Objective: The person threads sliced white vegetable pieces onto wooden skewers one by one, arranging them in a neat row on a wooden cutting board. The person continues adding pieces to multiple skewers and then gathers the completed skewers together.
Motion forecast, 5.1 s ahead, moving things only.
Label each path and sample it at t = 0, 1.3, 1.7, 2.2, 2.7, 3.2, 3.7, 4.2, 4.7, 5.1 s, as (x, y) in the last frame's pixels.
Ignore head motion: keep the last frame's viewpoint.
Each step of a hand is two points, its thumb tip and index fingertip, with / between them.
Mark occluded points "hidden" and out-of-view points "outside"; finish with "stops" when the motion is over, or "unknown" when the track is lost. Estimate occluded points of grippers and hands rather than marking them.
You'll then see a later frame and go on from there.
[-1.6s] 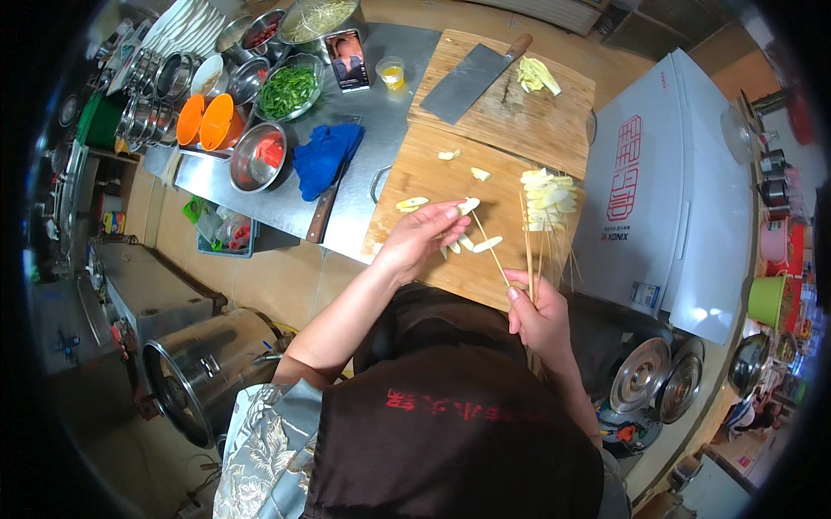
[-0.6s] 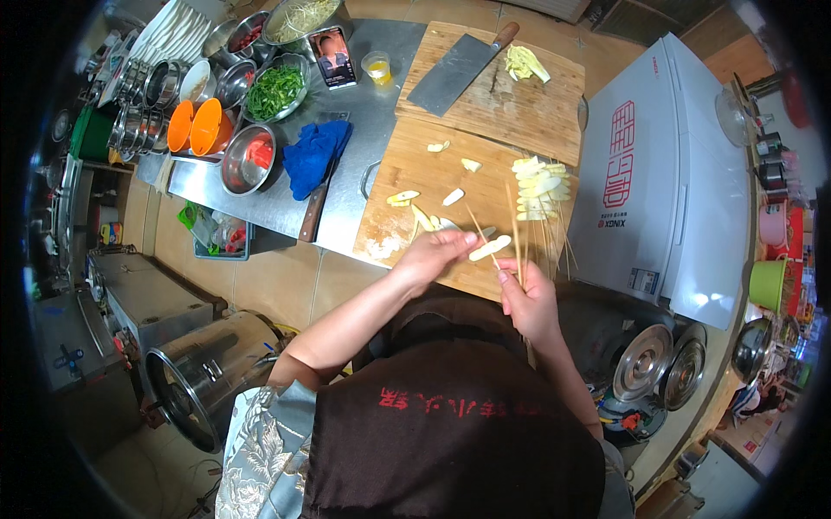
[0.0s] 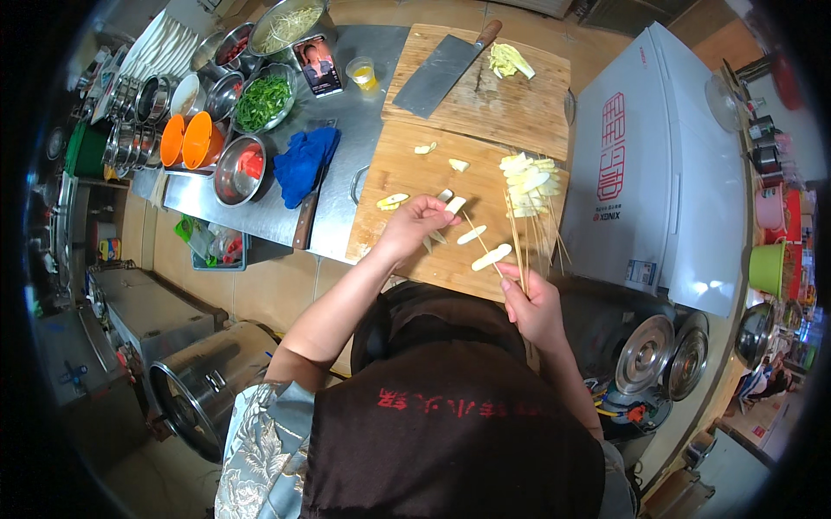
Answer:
wooden skewer: (483, 245) (467, 252) (469, 236) (493, 214) (475, 246) (473, 253) (474, 255) (496, 230) (484, 239) (462, 250)
bunch of wooden skewers: (521, 259) (504, 259) (503, 247) (528, 233) (509, 256) (508, 257) (508, 256) (531, 238) (521, 244) (500, 256)
white vegetable slice: (491, 257) (474, 259) (475, 247) (499, 225) (483, 255) (481, 259) (480, 261) (502, 239) (490, 246) (471, 259)
white vegetable slice: (452, 208) (439, 209) (462, 229) (489, 215) (477, 244) (470, 250) (459, 252) (488, 228) (477, 235) (458, 249)
white vegetable slice: (438, 236) (438, 236) (440, 218) (442, 196) (443, 207) (439, 209) (443, 222) (487, 217) (473, 225) (452, 239)
yellowish vegetable slice: (392, 199) (392, 199) (392, 199) (392, 199) (392, 199) (392, 199) (392, 199) (392, 199) (390, 200) (413, 206)
left hand: (452, 215)/(451, 216) (436, 209)/(442, 213) (459, 227)/(464, 229) (445, 213)/(447, 200) (439, 208)/(445, 210) (435, 208)/(445, 208) (448, 223)/(455, 222) (397, 196)/(392, 197) (389, 213)/(384, 209) (410, 211)/(411, 210)
right hand: (505, 284)/(496, 267) (487, 287)/(480, 268) (486, 277)/(479, 257) (506, 254)/(502, 236) (496, 281)/(488, 265) (495, 283)/(486, 268) (496, 286)/(487, 271) (510, 266)/(506, 250) (503, 271)/(493, 257) (487, 285)/(477, 270)

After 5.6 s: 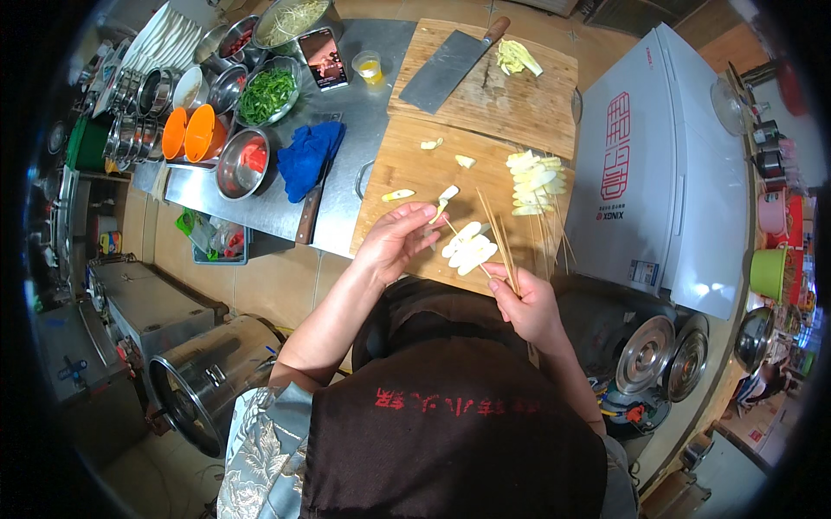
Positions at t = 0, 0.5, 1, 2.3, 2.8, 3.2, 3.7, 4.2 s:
wooden skewer: (470, 252) (469, 242) (491, 232) (518, 233) (489, 242) (475, 246) stops
bunch of wooden skewers: (505, 256) (504, 250) (527, 240) (550, 246) (523, 250) (512, 253) stops
white vegetable slice: (478, 258) (476, 250) (497, 239) (523, 241) (496, 250) (483, 254) stops
white vegetable slice: (470, 250) (469, 242) (491, 232) (517, 231) (490, 242) (476, 246) stops
white vegetable slice: (461, 239) (461, 230) (484, 222) (512, 221) (483, 230) (468, 235) stops
yellowish vegetable slice: (439, 210) (454, 221) (480, 213) (510, 212) (477, 222) (461, 226) stops
thin yellowish vegetable slice: (428, 234) (428, 234) (428, 234) (445, 200) (440, 196) (455, 199) (460, 202) (466, 215)
left hand: (427, 209)/(434, 210) (436, 218)/(442, 223) (422, 226)/(424, 214) (438, 211)/(434, 204) (422, 196)/(426, 197) (437, 200)/(444, 204) (440, 201)/(447, 206) (449, 215)/(452, 218)
right hand: (493, 284)/(483, 268) (491, 275)/(482, 257) (509, 264)/(502, 248) (532, 268)/(525, 251) (509, 274)/(501, 260) (499, 280)/(490, 263) (501, 284)/(492, 267) (495, 282)/(485, 266)

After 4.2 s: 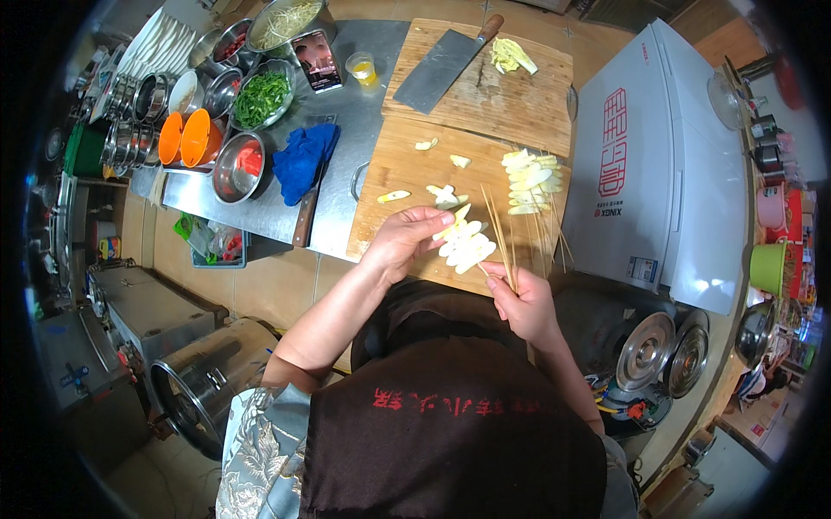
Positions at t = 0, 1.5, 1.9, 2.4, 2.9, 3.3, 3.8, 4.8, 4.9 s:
wooden skewer: (467, 248) (463, 255) (463, 241) (500, 233) (552, 241) (494, 237) (487, 237) (481, 231) (514, 206)
bunch of wooden skewers: (505, 254) (489, 254) (488, 255) (514, 237) (568, 254) (525, 245) (518, 243) (508, 237) (540, 220)
white vegetable slice: (475, 257) (476, 270) (469, 258) (494, 240) (552, 254) (505, 254) (497, 253) (488, 244) (520, 221)
white vegetable slice: (467, 249) (469, 263) (469, 250) (497, 233) (552, 244) (499, 245) (489, 245) (482, 236) (514, 213)
white vegetable slice: (460, 239) (452, 243) (459, 225) (497, 221) (551, 232) (491, 233) (481, 233) (476, 226) (509, 202)
yellowish vegetable slice: (454, 231) (446, 235) hidden hidden hidden (485, 224) (475, 227) (470, 218) (504, 193)
thin yellowish vegetable slice: (453, 221) (443, 227) (457, 214) (496, 208) (553, 216) (481, 217) (471, 218) (465, 210) (499, 187)
small white vegetable piece: (458, 161) (458, 161) (458, 161) (458, 161) (459, 162) (461, 190) (451, 188) (459, 202) (495, 180)
left hand: (444, 216)/(448, 219) (431, 230)/(442, 227) (443, 208)/(451, 207) (460, 160)/(460, 150) (458, 169)/(457, 157) (452, 194)/(458, 187) (436, 188)/(445, 186) (442, 199)/(451, 197) (434, 191)/(443, 188)
right hand: (491, 283)/(481, 267) (489, 286)/(482, 278) (481, 276)/(478, 272) (500, 265)/(495, 255) (553, 276)/(545, 268) (515, 275)/(507, 263) (508, 271)/(499, 263) (503, 264)/(495, 257) (528, 240)/(521, 235)

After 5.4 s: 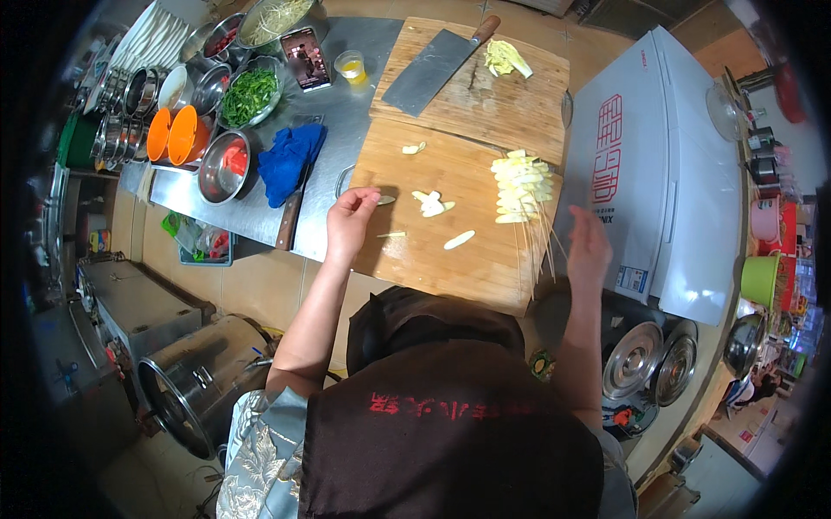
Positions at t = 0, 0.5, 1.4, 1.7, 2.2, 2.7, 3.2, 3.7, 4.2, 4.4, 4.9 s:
bunch of wooden skewers: (527, 243) (524, 256) (503, 258) (508, 264) (507, 261) (499, 262) (500, 264) (503, 259) (506, 258) (508, 254) (510, 233)
wooden skewer: hidden (509, 236) (468, 253) (470, 256) (466, 255) (462, 256) (467, 258) (473, 257) (477, 247) (479, 245) (481, 232)
white vegetable slice: (430, 201) (434, 194) (439, 210) (439, 210) (442, 220) (443, 218) (451, 223) (459, 222) (482, 249) (488, 255) (485, 243)
left hand: (378, 199)/(379, 196) (439, 213)/(438, 207) (428, 207)/(439, 209) (430, 208)/(440, 208) (433, 217)/(445, 219) (433, 214)/(444, 214) (442, 220)/(453, 221) (449, 221)/(462, 223) (474, 247)/(482, 252) (477, 249)/(484, 254) (441, 218)/(440, 213)
right hand: (579, 219)/(576, 208) (513, 276)/(513, 245) (494, 287)/(484, 273) (493, 291)/(484, 278) (491, 292)/(483, 282) (481, 290)/(475, 281) (482, 291)/(479, 284) (487, 290)/(482, 284) (487, 285)/(485, 282) (490, 281)/(487, 278) (496, 264)/(493, 261)

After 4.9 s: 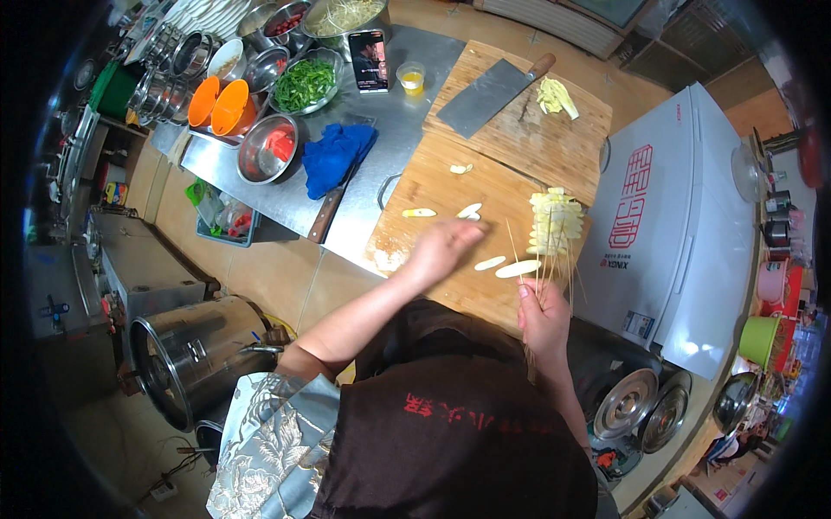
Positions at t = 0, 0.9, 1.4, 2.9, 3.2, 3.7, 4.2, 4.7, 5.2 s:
bunch of wooden skewers: (541, 263) (519, 282) (521, 284) (541, 277) (537, 275) (532, 282) (538, 284) stops
wooden skewer: (515, 258) (490, 272) (488, 275) (514, 269) (511, 269) (506, 274) stops
white vegetable slice: (518, 269) (497, 285) (496, 288) (519, 283) (515, 283) (510, 286) stops
yellow-tipped vegetable slice: (418, 213) (463, 230) (469, 234) (518, 272) (514, 273) (508, 276) stops
white vegetable slice: (469, 209) hidden hidden (470, 209) (472, 211) (473, 221) (484, 222) (488, 229) (495, 231)
left hand: (479, 239)/(477, 234) (456, 221)/(468, 223) (463, 230)/(471, 230) (466, 212)/(464, 204) (463, 214)/(460, 209) (460, 219)/(462, 213) (476, 231)/(480, 221) (476, 227)/(488, 228) (482, 233)/(489, 229)
right hand: (524, 290)/(521, 287) (506, 307)/(501, 298) (505, 309)/(500, 301) (522, 303)/(520, 296) (521, 303)/(518, 297) (516, 305)/(514, 297) (520, 311)/(516, 301) stops

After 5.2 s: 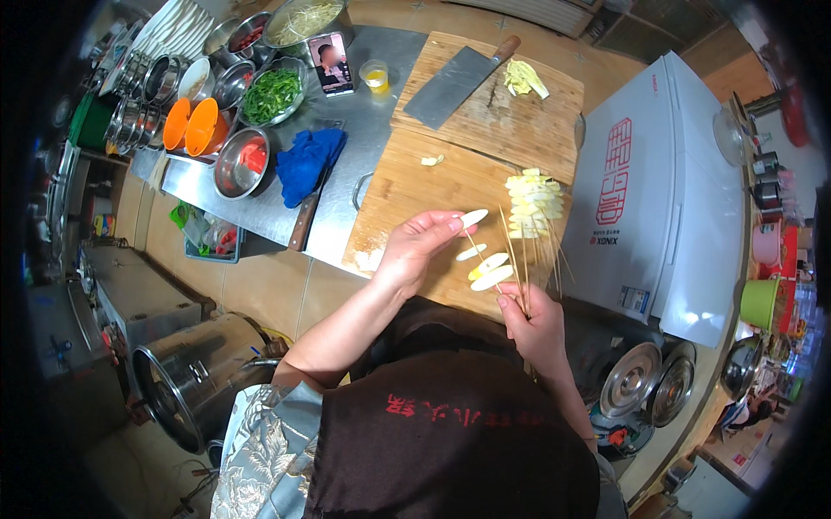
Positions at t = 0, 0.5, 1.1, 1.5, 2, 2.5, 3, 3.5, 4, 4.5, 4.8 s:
bunch of wooden skewers: (519, 274) (520, 272) (520, 270) (517, 266) (513, 254) (521, 259) (515, 254) (512, 256) (555, 253) (543, 260) (535, 266)
wooden skewer: (486, 263) (484, 265) (484, 263) (485, 255) (485, 233) (495, 236) (485, 237) (480, 237) (527, 224) (515, 249) (499, 253)
white vegetable slice: (492, 278) (491, 277) (491, 274) (488, 268) (489, 239) (503, 254) (490, 257) (487, 259) (529, 244) (518, 267) (508, 275)
yellow-tipped vegetable slice: (488, 266) (488, 265) (487, 263) (487, 256) (485, 227) (492, 233) (489, 230) (484, 248) (529, 232) (516, 256) (506, 264)
white vegetable slice: (470, 219) (469, 226) (472, 226) (488, 242) (481, 218) (494, 221) (485, 219) (481, 221) (529, 222) (515, 246) (503, 254)
narrow white vegetable slice: (471, 252) (471, 252) (471, 252) (471, 252) (471, 252) (471, 252) (471, 252) (471, 252) (471, 252) (480, 247) (467, 234)
left hand: (455, 223)/(463, 218) (458, 223)/(466, 227) (459, 220)/(465, 225) (475, 235)/(478, 239) (482, 237)/(490, 230) (495, 254)/(501, 251) (476, 225)/(487, 227) (470, 222)/(478, 223) (465, 219)/(468, 214) (475, 257)/(481, 244) (466, 231)/(466, 231)
right hand: (502, 301)/(498, 291) (500, 299)/(496, 291) (499, 297)/(495, 287) (497, 289)/(493, 280) (495, 272)/(490, 266) (502, 272)/(497, 273) (496, 273)/(490, 270) (493, 274)/(488, 271) (533, 264)/(526, 261) (524, 283)/(516, 279) (516, 292)/(510, 288)

